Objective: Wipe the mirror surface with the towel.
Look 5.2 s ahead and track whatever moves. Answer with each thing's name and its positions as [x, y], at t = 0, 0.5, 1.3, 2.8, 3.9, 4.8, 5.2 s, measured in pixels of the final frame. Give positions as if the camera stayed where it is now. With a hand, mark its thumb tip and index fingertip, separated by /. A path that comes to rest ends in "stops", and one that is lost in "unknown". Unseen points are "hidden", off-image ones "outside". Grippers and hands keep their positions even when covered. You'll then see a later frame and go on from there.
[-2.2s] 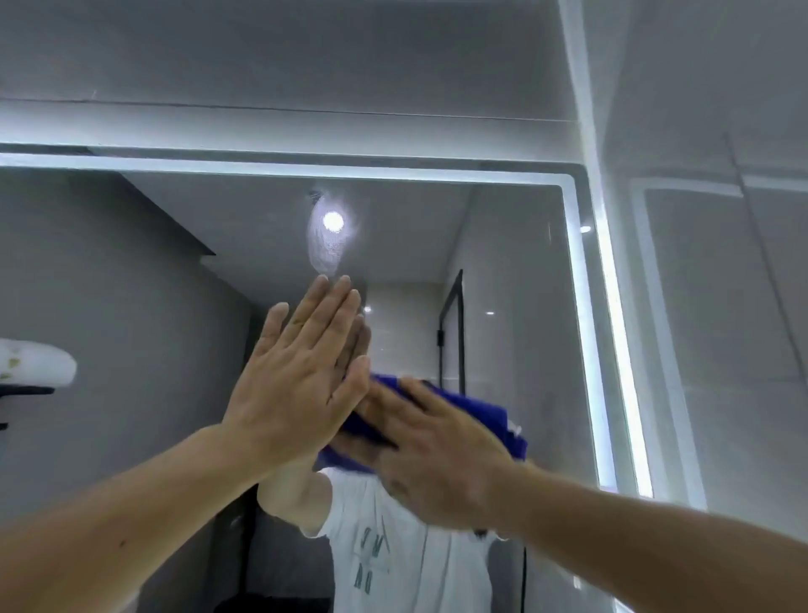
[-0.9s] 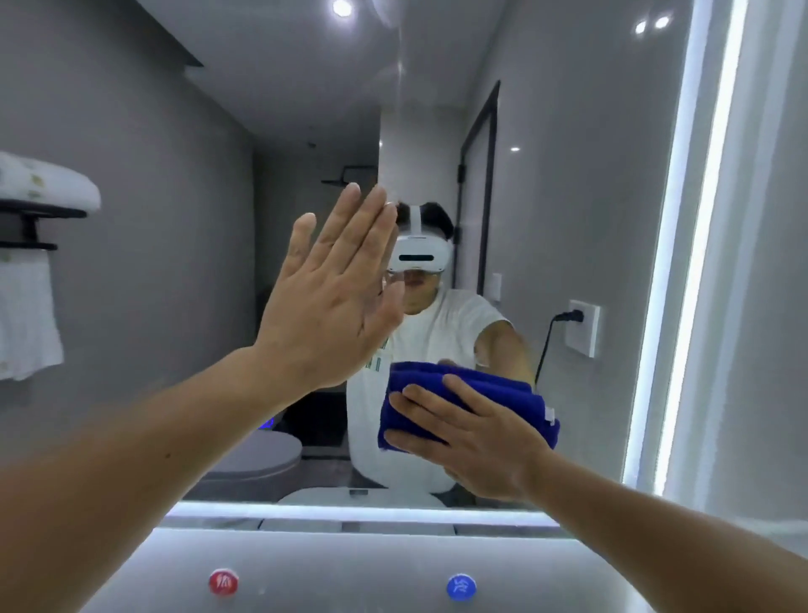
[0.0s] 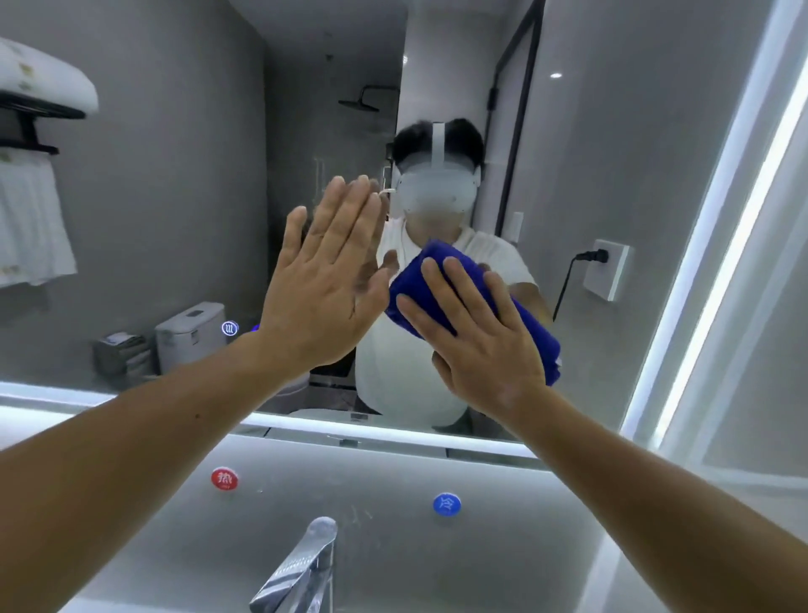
blue towel: [473, 313] [462, 443] [419, 193] [337, 24] outside outside outside
left hand: [386, 262]/[371, 195] [354, 294]/[342, 229] [328, 208]/[316, 137] [392, 27]/outside outside outside outside
right hand: [440, 333]/[409, 288] [456, 465]/[398, 463] [378, 190]/[394, 104] [442, 124]/[461, 54] [486, 102]/[513, 28] outside outside

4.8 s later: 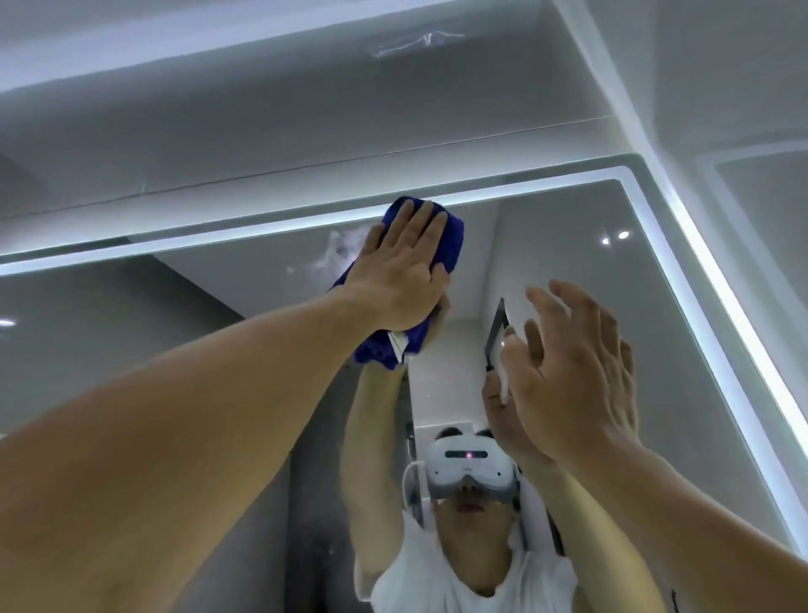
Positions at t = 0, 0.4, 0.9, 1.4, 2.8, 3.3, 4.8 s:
blue towel: [400, 281] [288, 267] [400, 282] [247, 282] [274, 307] [302, 539] [313, 344]
left hand: [436, 261]/[435, 210] [304, 233]/[282, 195] [446, 262]/[443, 209] [274, 257]/[255, 214] [316, 295]/[311, 239] [327, 609]/[374, 535] [354, 339]/[345, 280]
right hand: [510, 340]/[530, 293] [480, 331]/[492, 276] [497, 313]/[511, 260] [460, 349]/[472, 299] [377, 388]/[396, 332] [403, 437]/[419, 378] [517, 509]/[519, 441]

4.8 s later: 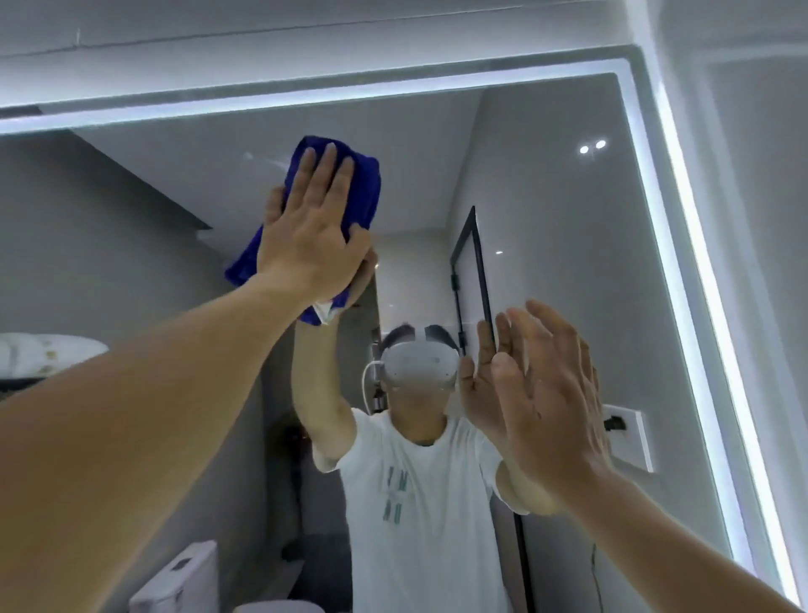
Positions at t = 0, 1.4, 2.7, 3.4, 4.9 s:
blue towel: [313, 230] [263, 490] [297, 503] [169, 514] [199, 351]
left hand: [353, 226]/[342, 164] [308, 518]/[308, 451] [337, 520]/[305, 456] [234, 497]/[188, 450] [250, 361]/[222, 297]
right hand: [504, 355]/[505, 311] [435, 448]/[450, 397] [435, 504]/[451, 442] [372, 506]/[387, 444] [322, 423]/[349, 361]

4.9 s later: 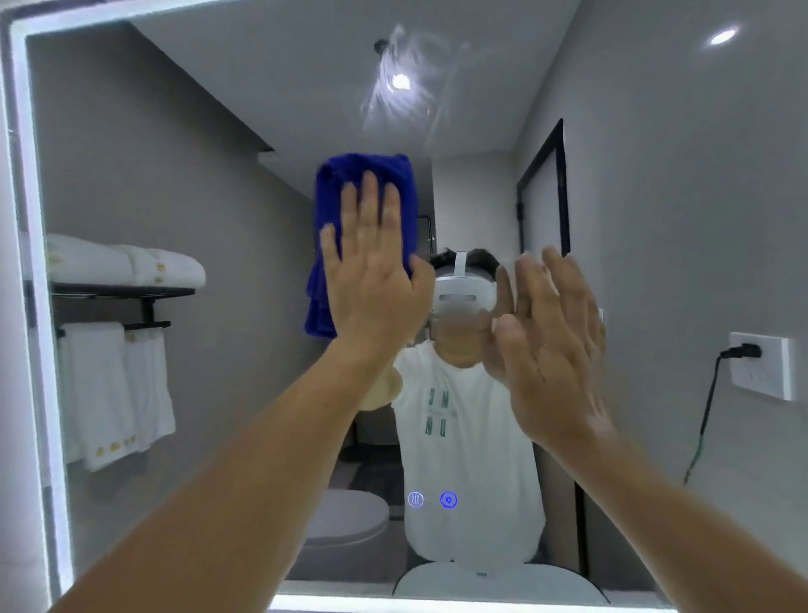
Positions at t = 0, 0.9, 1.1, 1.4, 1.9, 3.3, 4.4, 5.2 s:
blue towel: [362, 246] [369, 169] [316, 101] [356, 138] [403, 86] [420, 45] [494, 216] [544, 464]
left hand: [409, 259]/[383, 191] [401, 187]/[410, 121] [354, 93]/[328, 13] [404, 139]/[392, 65] [444, 90]/[451, 16] [464, 51]/outside [541, 237]/[543, 163] [582, 497]/[597, 443]
right hand: [515, 313]/[530, 256] [531, 244]/[546, 184] [519, 229]/[532, 168] [536, 189]/[548, 126] [544, 191]/[551, 127] [592, 107]/[616, 35] [669, 273]/[683, 213] [690, 433]/[695, 370]

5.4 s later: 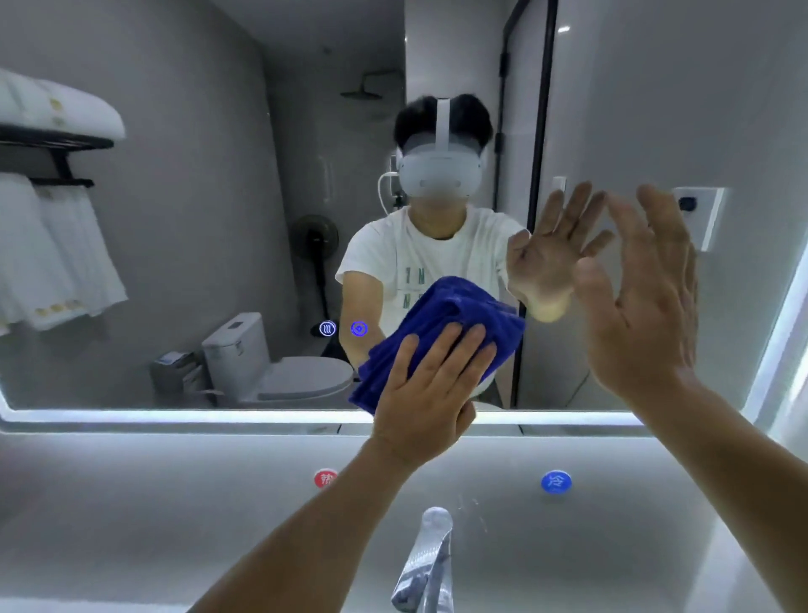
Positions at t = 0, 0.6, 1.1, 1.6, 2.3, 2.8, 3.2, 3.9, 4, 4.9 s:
blue towel: [438, 345] [294, 386] [279, 385] [394, 391] [343, 394] [343, 393] [312, 392] [400, 378] [436, 369] [567, 391]
left hand: [459, 380]/[483, 337] [306, 420]/[343, 388] [305, 427]/[334, 383] [430, 439]/[447, 383] [374, 441]/[390, 397] [372, 443]/[389, 395] [338, 438]/[356, 396] [434, 416]/[453, 380] [467, 406]/[488, 370] [622, 436]/[664, 392]
right hand: [594, 258]/[618, 196] [530, 274]/[556, 215] [502, 261]/[527, 203] [550, 275]/[571, 219] [497, 274]/[509, 221] [483, 281]/[493, 234] [488, 288]/[495, 240] [541, 289]/[550, 242] [577, 295]/[586, 248] [783, 366]/outside

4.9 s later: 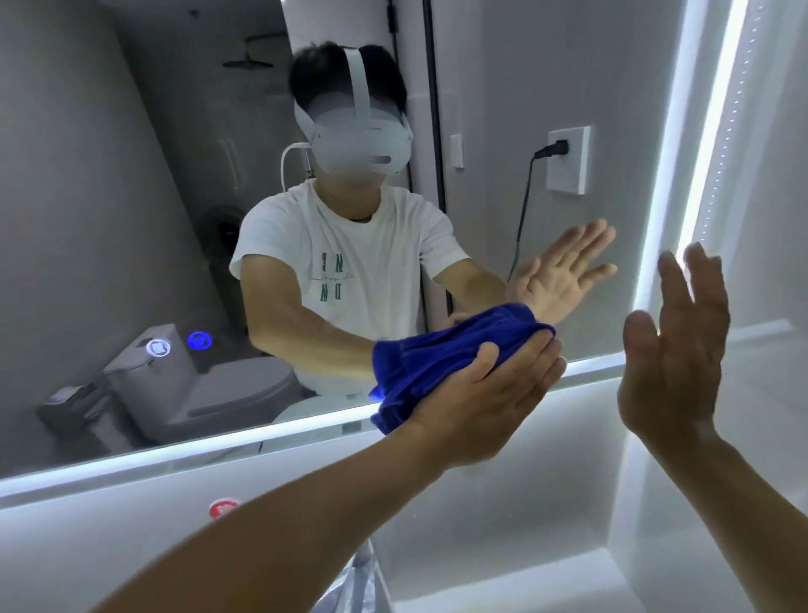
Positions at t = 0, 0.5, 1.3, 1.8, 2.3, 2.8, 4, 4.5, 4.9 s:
blue towel: [458, 364] [204, 436] [2, 411] outside [29, 454] outside outside outside outside
left hand: [514, 400]/[549, 347] [250, 475]/[281, 416] [34, 360]/outside outside [59, 490]/[109, 444] outside unknown
right hand: [644, 304]/[665, 254] [414, 339]/[437, 285] [293, 309]/[317, 250] [189, 276]/[211, 205] [47, 301]/[56, 214] outside outside outside outside

